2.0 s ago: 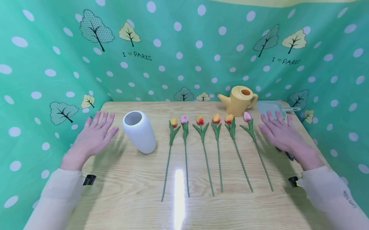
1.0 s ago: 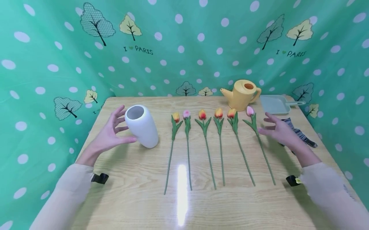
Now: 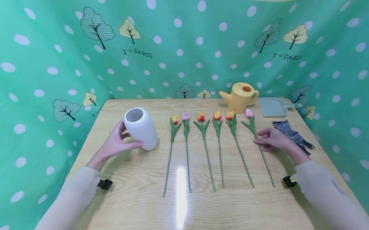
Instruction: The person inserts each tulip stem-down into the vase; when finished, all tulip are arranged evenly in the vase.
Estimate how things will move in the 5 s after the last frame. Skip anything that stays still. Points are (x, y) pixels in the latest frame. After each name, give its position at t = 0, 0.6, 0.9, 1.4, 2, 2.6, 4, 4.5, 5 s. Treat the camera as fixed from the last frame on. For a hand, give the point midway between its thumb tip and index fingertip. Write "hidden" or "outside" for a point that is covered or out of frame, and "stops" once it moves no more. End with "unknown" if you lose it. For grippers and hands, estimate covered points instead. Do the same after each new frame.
pale pink tulip: (259, 142) (261, 143) (262, 145) (264, 142) (259, 140) (250, 132) (215, 101) (195, 84) (177, 80)
right hand: (256, 138) (257, 139) (258, 140) (260, 138) (257, 136) (251, 129) (216, 97) (199, 78) (179, 74)

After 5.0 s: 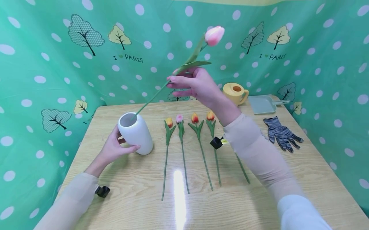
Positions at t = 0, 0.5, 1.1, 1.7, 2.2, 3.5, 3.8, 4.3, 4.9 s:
pale pink tulip: (168, 82) (155, 89) (142, 97) (130, 103) (125, 108) (118, 111) (121, 120) stops
right hand: (170, 77) (152, 85) (139, 96) (127, 99) (121, 105) (116, 115) (118, 116) (126, 108) (154, 107)

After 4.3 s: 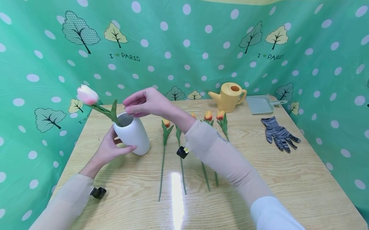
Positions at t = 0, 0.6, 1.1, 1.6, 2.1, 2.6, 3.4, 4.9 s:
right hand: (121, 108) (150, 107) (185, 110) (221, 132) (230, 140) (228, 141) (227, 142) (228, 139)

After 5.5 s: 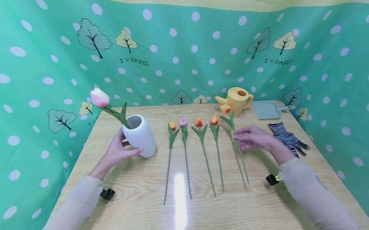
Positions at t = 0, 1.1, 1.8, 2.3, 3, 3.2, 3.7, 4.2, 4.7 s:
orange-yellow tulip: (237, 141) (231, 131) (222, 125) (216, 119) (200, 112) (196, 109) (186, 103) (172, 100) (159, 101)
right hand: (234, 136) (233, 127) (228, 121) (224, 117) (207, 106) (202, 102) (191, 97) (173, 95) (158, 95)

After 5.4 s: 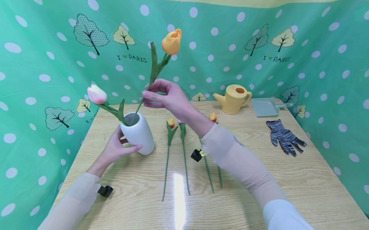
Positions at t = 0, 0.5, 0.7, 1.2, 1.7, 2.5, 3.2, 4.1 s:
orange-yellow tulip: (143, 100) (141, 102) (137, 103) (131, 104) (128, 104) (127, 107) (127, 118) (128, 118)
right hand: (142, 93) (137, 97) (133, 98) (126, 103) (123, 104) (123, 109) (124, 111) (135, 100)

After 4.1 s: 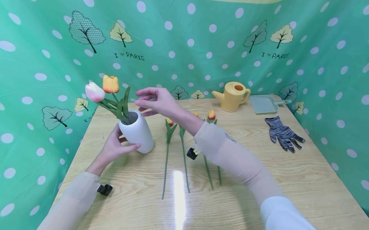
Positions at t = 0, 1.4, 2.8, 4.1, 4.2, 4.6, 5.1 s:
right hand: (133, 98) (207, 117) (215, 140) stops

